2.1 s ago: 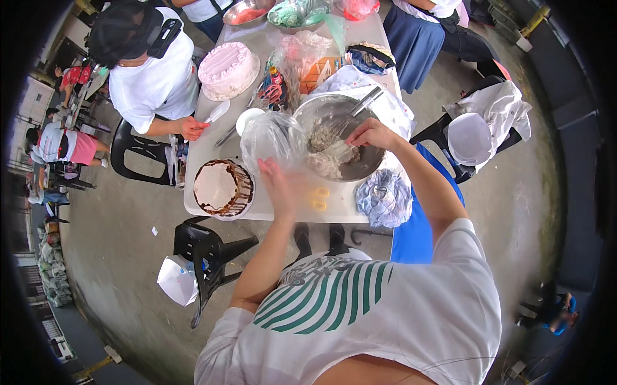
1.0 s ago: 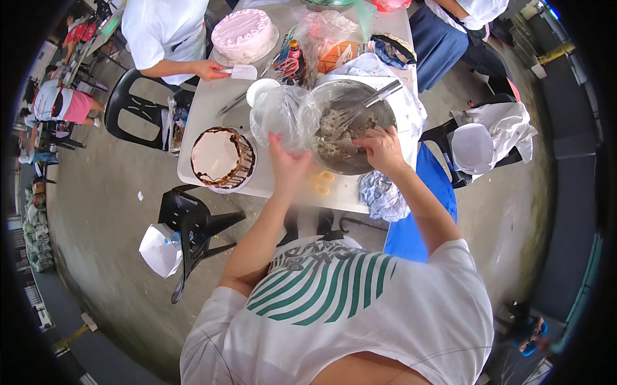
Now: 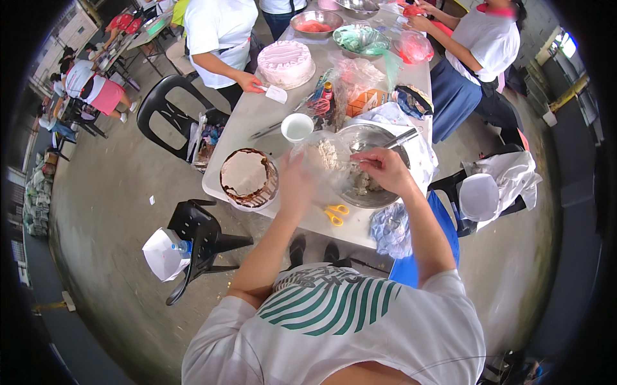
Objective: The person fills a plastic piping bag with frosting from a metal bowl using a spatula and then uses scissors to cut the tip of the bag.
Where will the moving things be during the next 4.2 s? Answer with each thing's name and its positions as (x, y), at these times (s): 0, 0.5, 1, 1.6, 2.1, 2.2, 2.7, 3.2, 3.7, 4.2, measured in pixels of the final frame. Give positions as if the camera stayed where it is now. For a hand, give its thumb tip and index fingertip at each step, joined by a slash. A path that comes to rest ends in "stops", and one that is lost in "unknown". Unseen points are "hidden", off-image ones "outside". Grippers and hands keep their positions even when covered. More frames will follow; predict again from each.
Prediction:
clear plastic piping bag: (318, 159) (310, 150) (316, 149) (331, 159) (328, 165) (329, 165) (309, 166) (311, 164) (320, 157) (324, 152)
white spatula: (345, 157) (350, 151) (356, 145) (406, 160) (375, 181) (374, 183) (364, 178) (358, 181) (354, 170) (356, 147)
left hand: (307, 172)/(301, 152) (302, 169)/(297, 144) (317, 164)/(309, 143) (335, 178)/(315, 151) (334, 184)/(311, 153) (332, 183)/(308, 155) (316, 180)/(301, 167) (317, 180)/(299, 162) (325, 182)/(312, 154) (325, 180)/(320, 147)
right hand: (363, 166)/(355, 158) (324, 164)/(322, 161) (328, 166)/(324, 162) (406, 164)/(406, 165) (389, 180)/(380, 180) (386, 183)/(377, 182) (381, 178)/(370, 175) (369, 187)/(360, 182) (357, 175)/(351, 168) (363, 164)/(360, 153)

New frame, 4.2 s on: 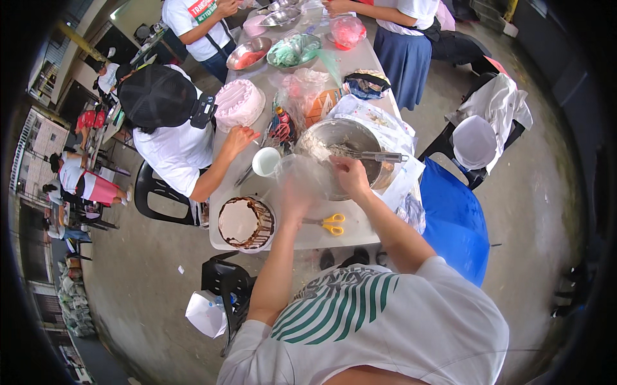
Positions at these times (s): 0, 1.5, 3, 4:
clear plastic piping bag: (301, 173) (288, 172) (331, 123) (337, 124)
white spatula: (326, 156) (350, 144) hidden (366, 172)
left hand: (312, 198)/(296, 170) (283, 191)/(264, 169) (314, 117)/(312, 99) (323, 143)/(308, 117)
right hand: (339, 168)/(333, 160) (351, 149)/(339, 146) (329, 138)/(316, 133) (340, 129)/(335, 136)

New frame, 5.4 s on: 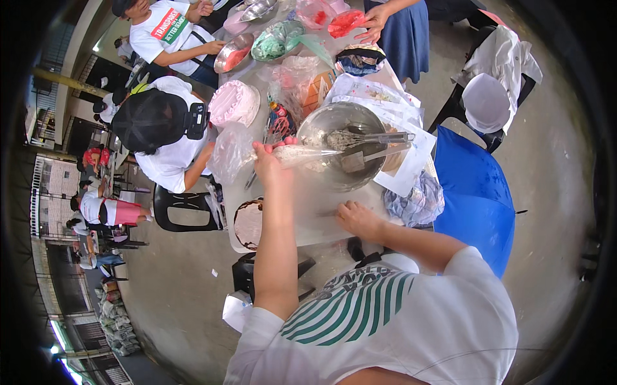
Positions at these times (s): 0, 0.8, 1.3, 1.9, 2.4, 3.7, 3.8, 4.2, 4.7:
clear plastic piping bag: (265, 154) (251, 182) (252, 181) (258, 178) (257, 176) (242, 162) (238, 163) (242, 239) (234, 353)
yellow-handled scissors: hidden (335, 210) (331, 189) (337, 185) (341, 187) (341, 205) (338, 204) (346, 215) (357, 230)
left hand: (252, 145)/(270, 149) (235, 175)/(251, 177) (238, 177)/(252, 180) (245, 175)/(259, 177) (243, 172)/(260, 173) (229, 146)/(248, 151) (221, 151)/(240, 156) (218, 221)/(241, 227) (216, 351)/(226, 349)
right hand: (346, 224)/(342, 218) (348, 217)/(335, 204) (331, 205)/(328, 174) (333, 200)/(329, 169) (341, 199)/(333, 174) (354, 213)/(348, 203) (352, 211)/(347, 202) (360, 225)/(353, 206) (370, 228)/(358, 220)

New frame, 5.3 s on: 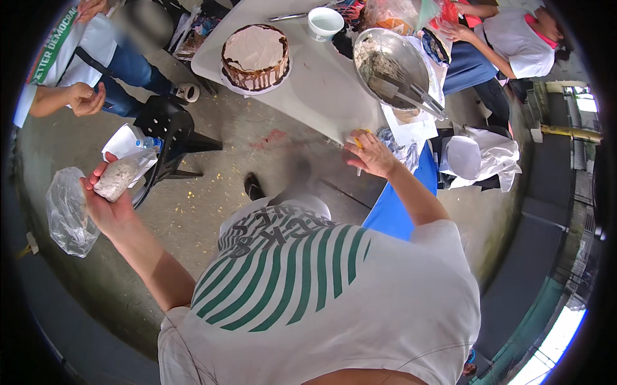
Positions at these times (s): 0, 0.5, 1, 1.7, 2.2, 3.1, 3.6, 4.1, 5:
clear plastic piping bag: (101, 188) (92, 203) (97, 213) (97, 173) outside (402, 33) (411, 44) (417, 52) (422, 55)
yellow-handled scissors: (355, 144) (224, 83) (146, 21) outside stops
left hand: (82, 177)/(91, 189) (77, 196)/(85, 203) (82, 211)/(89, 213) (82, 165)/(91, 171) outside (399, 39)/(398, 44) (402, 39)/(389, 29) (351, 30)/(352, 31) (205, 49)/(208, 44)
right hand: (351, 161)/(347, 145) (234, 61)/(225, 74) (146, 27)/(159, 11) (122, 54)/(119, 43) (300, 20)/outside (394, 32)/(388, 34) (408, 44)/(407, 46) (415, 49)/(415, 51) (421, 49)/(423, 53)

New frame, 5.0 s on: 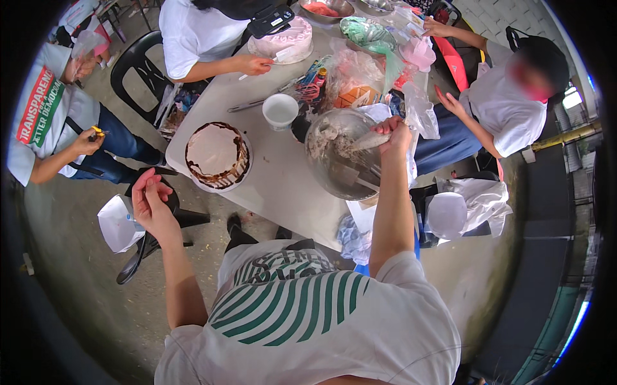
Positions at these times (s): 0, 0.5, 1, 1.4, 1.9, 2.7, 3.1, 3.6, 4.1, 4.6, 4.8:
clear plastic piping bag: (393, 130) (383, 118) (386, 129) (292, 98) (262, 85) (257, 83) (253, 82) (249, 84) (256, 83) (270, 87) (267, 89)
left hand: (148, 180)/(151, 171) (141, 188)/(144, 181) (150, 181)/(152, 175) (163, 187)/(162, 186) (171, 208)/(168, 206) (168, 205)/(167, 204) stops
right hand: (392, 121)/(394, 128) (374, 118)/(371, 123) (402, 110)/(396, 103) (298, 79)/(289, 80) (248, 80)/(246, 104) (246, 84)/(247, 99) (238, 88)/(240, 97) (256, 80)/(237, 86) (264, 79)/(246, 84) (275, 86)/(259, 90) (272, 85)/(257, 90)

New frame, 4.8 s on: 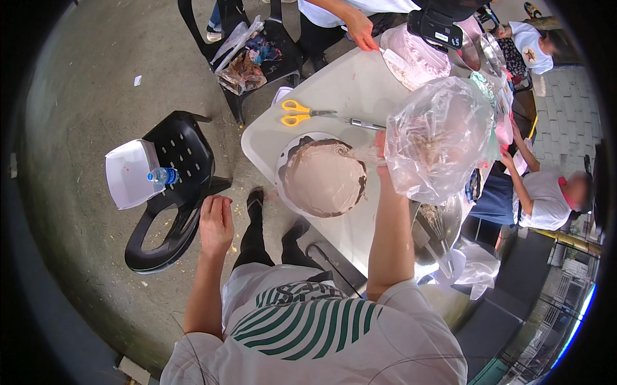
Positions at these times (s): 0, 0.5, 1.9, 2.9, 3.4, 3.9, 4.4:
clear plastic piping bag: (420, 142) (425, 140) (400, 126) (398, 127) (406, 128) (408, 133) (412, 148)
right hand: (429, 144)/(407, 133) (417, 133)/(403, 130) (399, 122)/(385, 126) (399, 123)/(385, 114) (408, 128)/(394, 111) (413, 123)/(395, 118) (410, 123)/(392, 148)

